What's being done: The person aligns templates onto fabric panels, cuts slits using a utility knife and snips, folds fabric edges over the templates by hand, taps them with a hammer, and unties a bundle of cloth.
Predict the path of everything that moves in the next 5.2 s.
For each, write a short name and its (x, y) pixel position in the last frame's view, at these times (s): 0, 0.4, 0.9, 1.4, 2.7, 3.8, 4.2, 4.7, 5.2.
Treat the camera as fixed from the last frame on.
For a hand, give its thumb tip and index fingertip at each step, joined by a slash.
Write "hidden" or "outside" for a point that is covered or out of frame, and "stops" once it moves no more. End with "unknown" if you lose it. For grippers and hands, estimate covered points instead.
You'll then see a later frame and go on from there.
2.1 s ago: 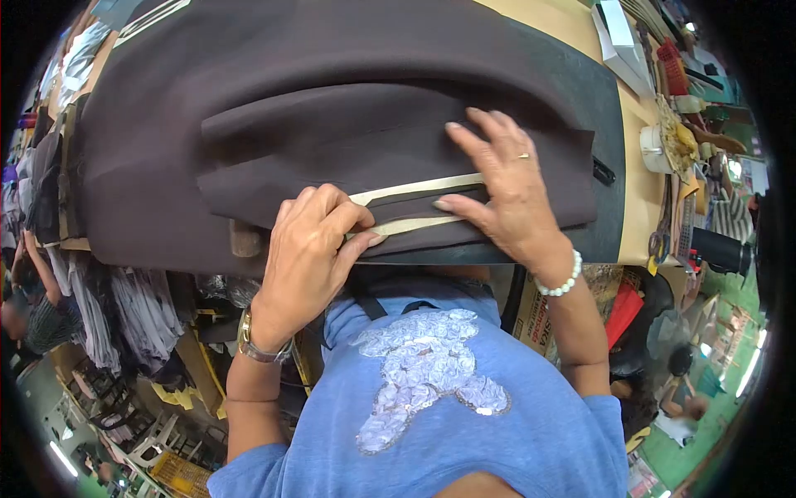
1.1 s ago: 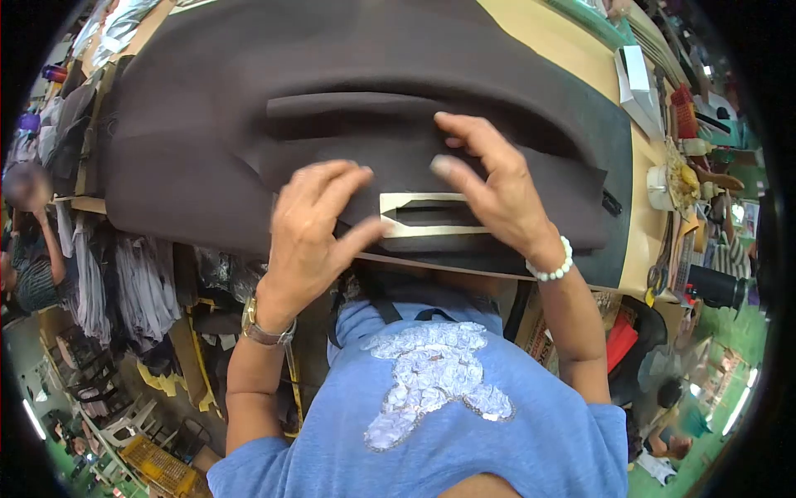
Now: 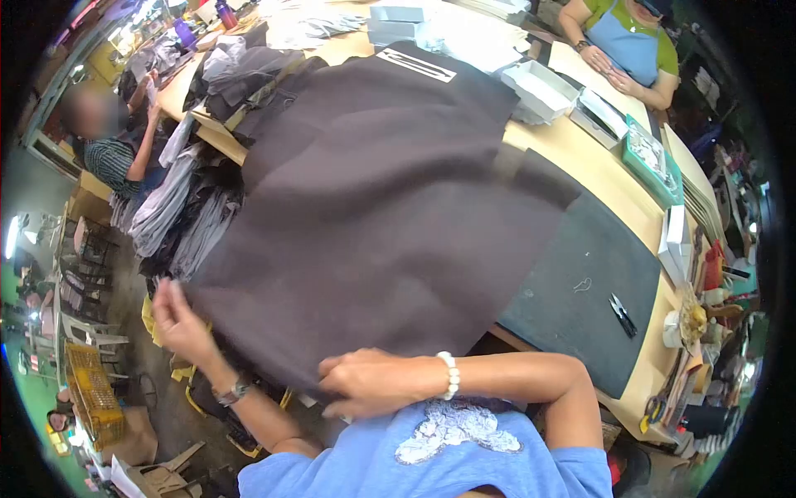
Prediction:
dark brown fabric panel with cream slot template: (379, 255) (236, 256) (398, 138) (399, 144) (404, 147) (422, 138) stops
hammer with wooden handle: (418, 248) (418, 248) (418, 248) (418, 248) (408, 141) (427, 166) stops
small black thread snips: (623, 315) (623, 315) (623, 315) (623, 315) (623, 315) (623, 315) (634, 318) (656, 344) (670, 373)
left hand: (171, 284)/(164, 277) (87, 98)/(85, 96) (344, 10)/(345, 6) (433, 73)/(418, 53) (447, 90)/(418, 65) (435, 86)/(415, 59) (423, 83)/(414, 51) (512, 246)/(534, 194) (509, 276)/(522, 233)
right hand: (330, 411)/(330, 392) (239, 301)/(218, 231) (491, 107)/(494, 94) (501, 97)/(512, 89) (384, 169)/(384, 157) (563, 243)/(572, 209) (636, 324)/(639, 327) (657, 351)/(658, 350) (668, 380)/(670, 380)

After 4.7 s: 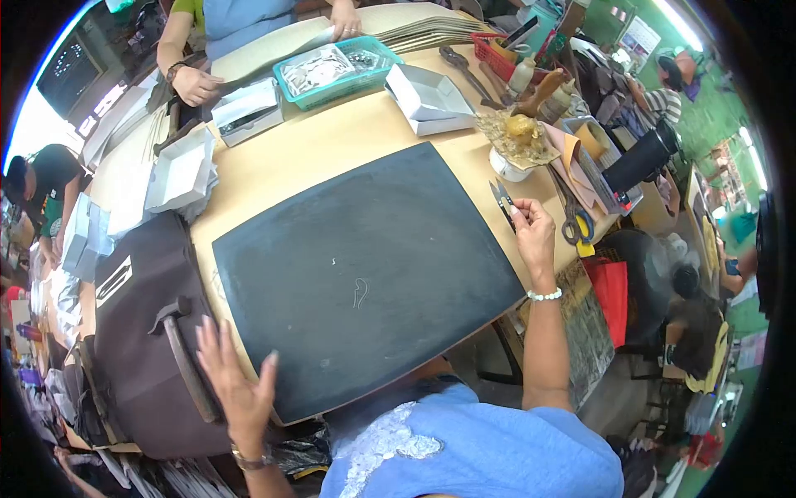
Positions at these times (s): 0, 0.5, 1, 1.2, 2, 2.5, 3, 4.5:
small black thread snips: (505, 204) (554, 194) hidden hidden hidden hidden hidden hidden
left hand: (265, 360)/(221, 320) (298, 366)/(263, 335) stops
right hand: (513, 209)/(513, 205) (559, 201)/(561, 198) (619, 158)/(618, 155) (604, 154)/(603, 157) (613, 169)/(615, 168) (610, 155)/(618, 148) (407, 290)/(410, 260) (296, 402)/(280, 378)

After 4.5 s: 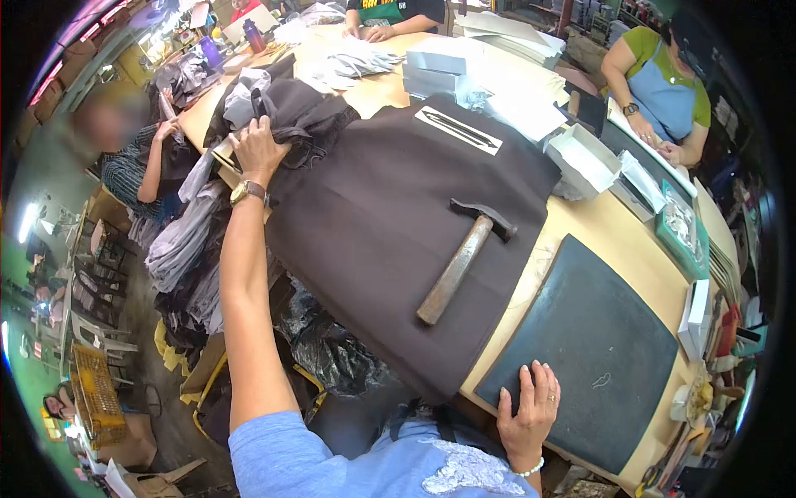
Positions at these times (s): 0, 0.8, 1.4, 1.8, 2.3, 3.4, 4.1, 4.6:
tied bundle of dark cloth: (296, 118) (633, 393) (633, 391) (638, 390) (656, 372) (623, 391) (621, 400) (607, 397)
left hand: (287, 141)/(266, 124) (554, 405)/(563, 322) (553, 403)/(568, 354) (568, 386)/(581, 326) (622, 356)/(635, 287) (538, 364)/(572, 324) (554, 338)/(558, 329) (554, 328)/(556, 322)
right hand: (506, 394)/(526, 371) (616, 412)/(635, 400) (577, 407)/(573, 412) (624, 404)/(623, 370) (666, 433)/(691, 386) (639, 427)/(649, 402) (604, 410)/(617, 410) (673, 414)/(677, 423)

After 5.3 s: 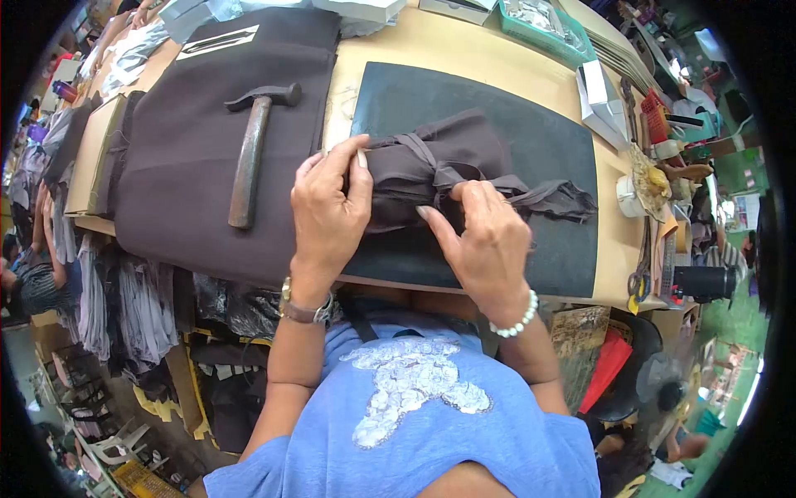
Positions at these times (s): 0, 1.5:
left hand: (362, 159)/(366, 145) (427, 142)/(417, 138)
right hand: (428, 212)/(457, 203) (451, 137)/(502, 144)

